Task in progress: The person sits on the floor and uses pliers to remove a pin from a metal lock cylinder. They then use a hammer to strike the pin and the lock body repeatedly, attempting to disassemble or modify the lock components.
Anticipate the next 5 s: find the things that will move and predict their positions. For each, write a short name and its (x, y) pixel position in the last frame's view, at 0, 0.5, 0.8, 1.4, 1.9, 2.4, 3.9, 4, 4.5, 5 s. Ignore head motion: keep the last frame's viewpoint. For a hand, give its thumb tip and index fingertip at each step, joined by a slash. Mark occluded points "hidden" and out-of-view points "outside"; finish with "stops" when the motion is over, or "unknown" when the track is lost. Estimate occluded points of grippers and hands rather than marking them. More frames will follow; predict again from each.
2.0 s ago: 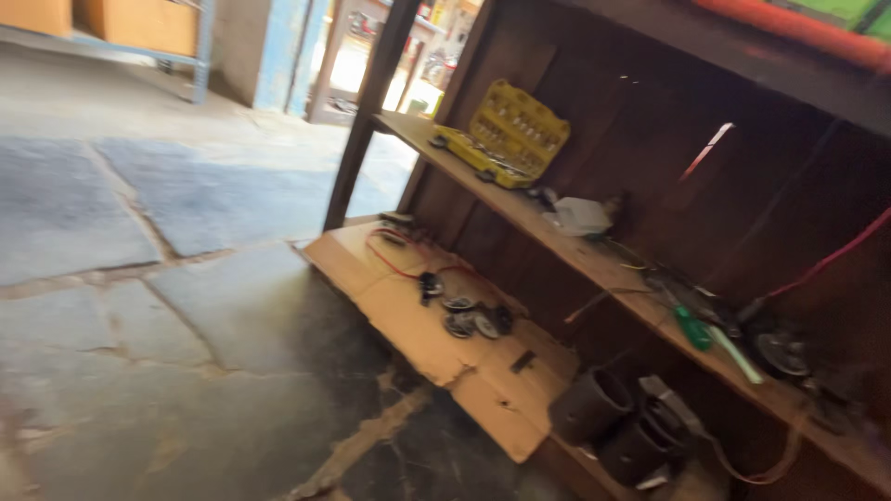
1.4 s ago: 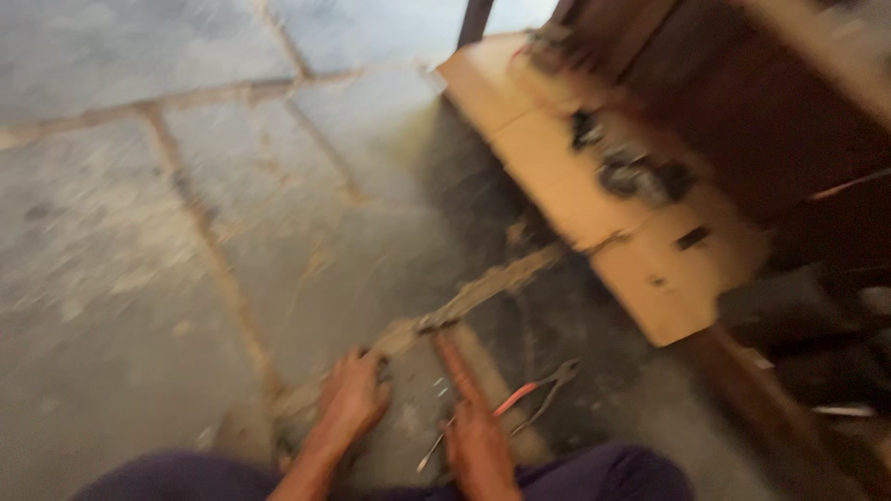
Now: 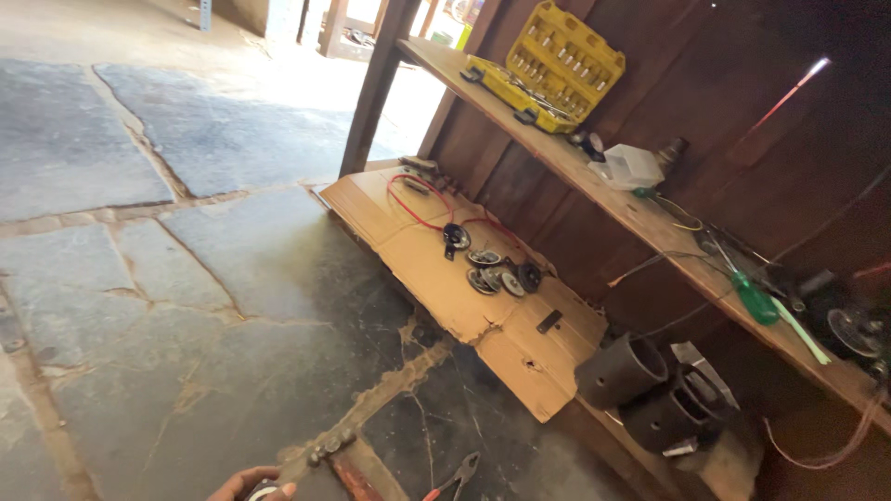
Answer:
metal lock cylinder: (263, 491) (271, 485) (295, 480) (290, 493) (283, 468) (296, 465) (255, 489) (260, 486) (268, 490) (270, 490)
red-handled pliers: (457, 479) (457, 479) (457, 479) (457, 479) (448, 487) (443, 480) outside outside outside outside
left hand: (305, 465)/(280, 453) (306, 470)/(273, 455) (318, 494)/(287, 453) (279, 477)/(304, 469) (299, 491)/(275, 437) (306, 486)/(282, 437) (285, 496)/(273, 469) (290, 492)/(277, 469) outside/(287, 474) outside/(288, 478)

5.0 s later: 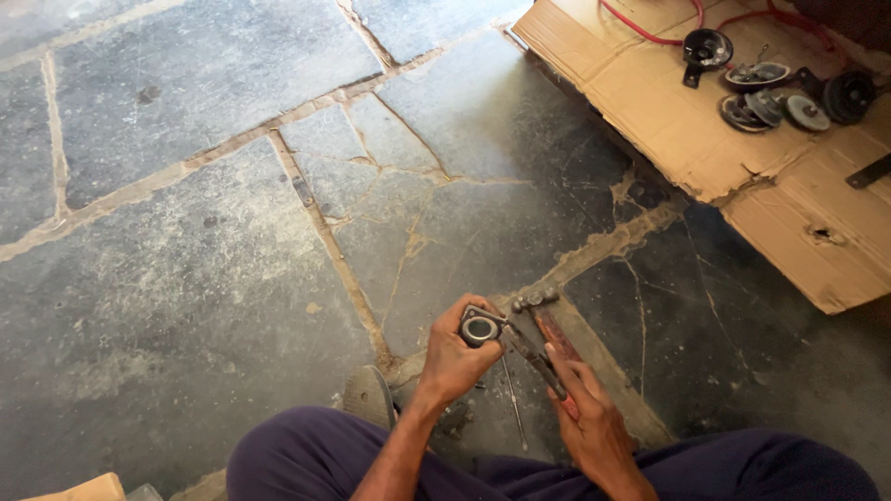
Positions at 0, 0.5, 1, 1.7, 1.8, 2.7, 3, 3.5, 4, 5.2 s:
metal lock cylinder: (480, 327) (491, 337) (487, 325) (494, 334) (496, 336) (490, 323) (497, 331) (503, 352) (500, 352) (497, 323)
red-handled pliers: (537, 362) (539, 374) (548, 357) (550, 361) (547, 362) (547, 373) (526, 385) (532, 386) (536, 385) (530, 375)
left hand: (497, 341)/(495, 321) (502, 349)/(499, 323) (502, 337)/(490, 309) (485, 334)/(515, 304) (491, 338)/(517, 305) (502, 342)/(503, 305) (493, 332)/(510, 311) (497, 328)/(517, 350) (501, 324)/(525, 350) (492, 313)/(502, 296)
right hand: (550, 394)/(550, 344) (551, 408)/(553, 371) (556, 394)/(563, 361) (573, 405)/(575, 343) (572, 406)/(572, 345) (557, 405)/(562, 379) (539, 427)/(515, 426) (553, 437)/(510, 451) (552, 447)/(520, 471) (537, 418)/(524, 398)

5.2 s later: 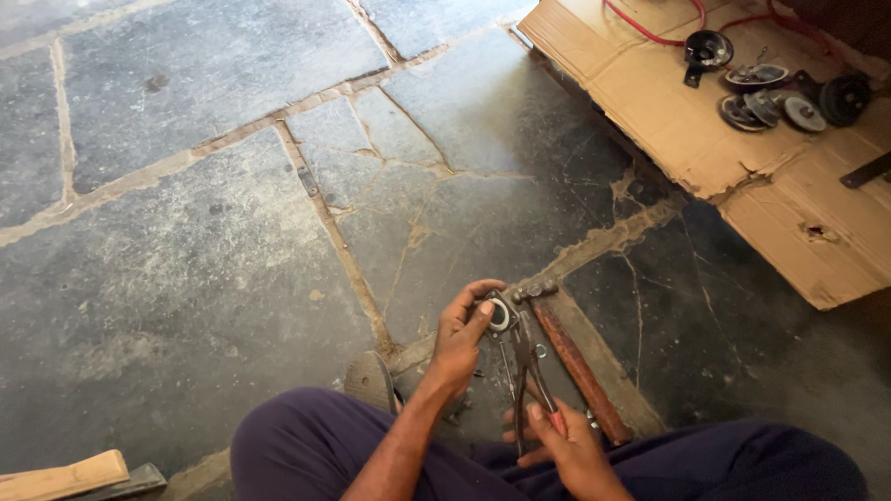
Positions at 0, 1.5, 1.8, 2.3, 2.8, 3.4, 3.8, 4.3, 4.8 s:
metal lock cylinder: (497, 313) (466, 331) (483, 330) (486, 340) (488, 343) (474, 329) (485, 348) (476, 329) (489, 328)
red-handled pliers: (528, 366) (518, 377) (541, 365) (541, 364) (544, 367) (521, 389) (507, 396) (542, 380) (556, 359)
left hand: (492, 303)/(502, 287) (443, 285)/(471, 313) (476, 294)/(490, 317) (493, 315)/(496, 320) (496, 316)/(500, 321) (490, 303)/(497, 314) (474, 292)/(481, 329) (456, 290)/(474, 313) (485, 302)/(495, 305)
right hand: (534, 408)/(521, 389) (523, 415)/(527, 386) (569, 408)/(563, 351) (569, 408)/(568, 347) (575, 410)/(576, 359) (523, 425)/(517, 432) (519, 438)/(488, 450) (536, 416)/(521, 394) (582, 401)/(586, 339)

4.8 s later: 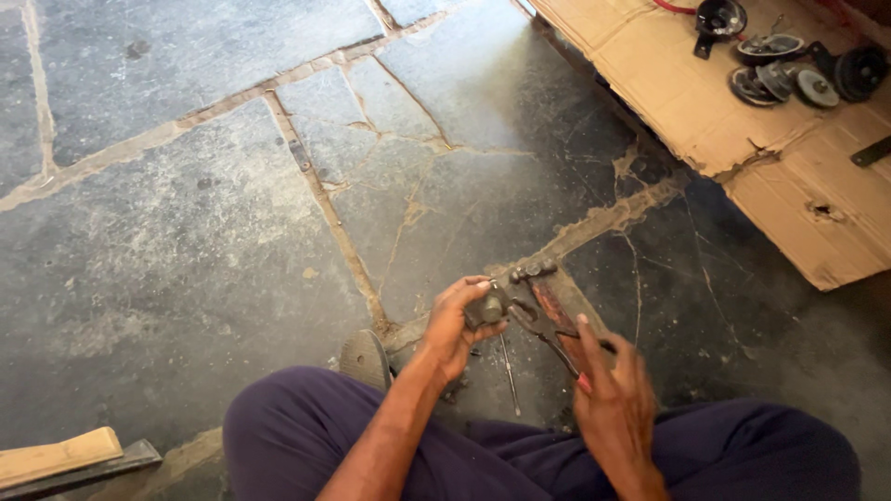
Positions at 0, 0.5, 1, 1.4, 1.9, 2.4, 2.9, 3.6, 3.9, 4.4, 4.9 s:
metal lock cylinder: (486, 308) (503, 317) (505, 316) (503, 322) (503, 330) (506, 316) (503, 306) (512, 311) (500, 308) (519, 300) (513, 298)
red-handled pliers: (553, 338) (565, 331) (562, 338) (561, 343) (556, 346) (569, 341) (575, 334) (577, 342) (562, 349) (562, 351) (553, 353)
left hand: (482, 281)/(493, 284) (502, 294)/(515, 297) (503, 287)/(512, 306) (497, 282)/(506, 304) (506, 290)/(513, 315) (526, 315)/(528, 307) (528, 319)/(518, 289) (542, 323)/(530, 298) (534, 299)/(515, 287) (523, 313)/(494, 251) (504, 313)/(500, 258)
right hand: (578, 380)/(584, 318) (594, 367)/(599, 314) (591, 376)/(593, 323) (550, 371)/(556, 339) (576, 385)/(587, 320) (593, 376)/(600, 318) (596, 375)/(615, 315) (596, 380)/(603, 320) (584, 392)/(587, 329) (579, 390)/(581, 330) (552, 386)/(567, 344)

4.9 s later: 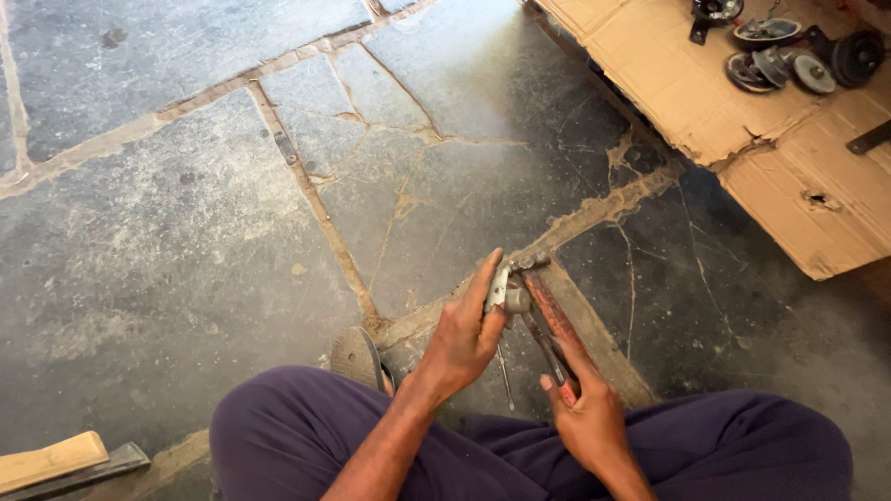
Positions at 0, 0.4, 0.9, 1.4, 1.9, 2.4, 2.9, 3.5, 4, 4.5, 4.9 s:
metal lock cylinder: (507, 292) (471, 284) (490, 292) (493, 295) (492, 297) (495, 303) (498, 302) (489, 297) (493, 303) stops
red-handled pliers: (547, 347) (619, 318) (570, 334) (571, 329) (534, 352) (538, 354) (546, 347) (559, 338) (543, 354) (538, 352) (549, 347)
left hand: (498, 308)/(493, 251) (455, 272)/(473, 242) (478, 274)/(498, 266) (512, 316)/(503, 272) (521, 317)/(511, 277) (523, 329)/(521, 287) (521, 320)/(522, 274) (518, 314)/(517, 273) (520, 328)/(522, 286) stops
right hand: (546, 379)/(561, 337) (582, 353)/(583, 328) (561, 358)/(574, 328) (588, 362)/(607, 311) (542, 385)/(519, 362) (541, 388)/(514, 363) (542, 375)/(548, 342) (551, 369)/(566, 321) (556, 393)/(520, 366) (541, 392)/(514, 367) (549, 371)/(560, 327)

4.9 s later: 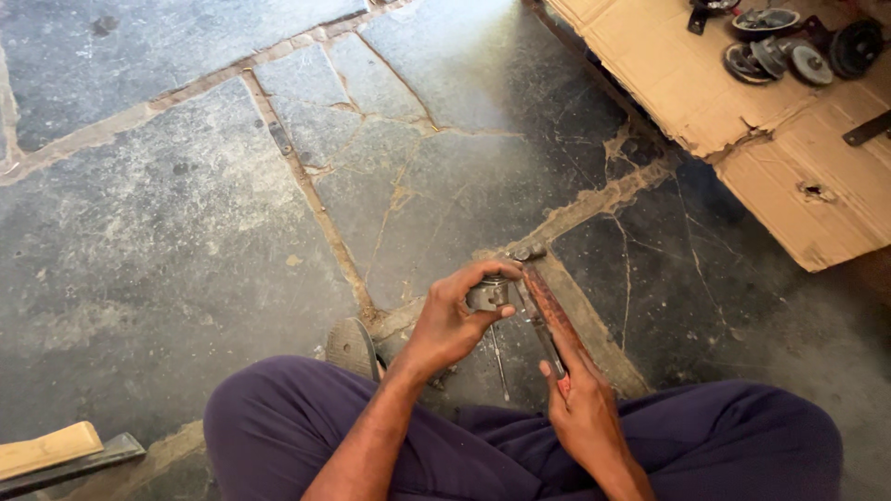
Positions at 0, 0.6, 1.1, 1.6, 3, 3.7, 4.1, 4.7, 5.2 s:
metal lock cylinder: (487, 295) (510, 307) (501, 300) (468, 274) (500, 300) (511, 303) (513, 300) (523, 315) (537, 336)
red-handled pliers: (544, 338) (549, 345) (559, 331) (586, 350) (544, 351) (570, 342) (579, 346) (577, 307) (572, 303)
left hand: (517, 313)/(519, 273) (524, 323)/(520, 273) (519, 308)/(508, 280) (473, 271)/(485, 255) (524, 323)/(526, 280) (534, 344)/(534, 276) (537, 336)/(529, 264) (542, 345)/(532, 282) (540, 373)/(544, 304)
right hand: (543, 362)/(555, 319) (546, 364)/(555, 320) (584, 375)/(577, 318) (580, 369)/(591, 336) (544, 381)/(517, 367) (586, 385)/(588, 324) (589, 371)/(599, 321) (566, 344)/(594, 308) (552, 348)/(566, 327)

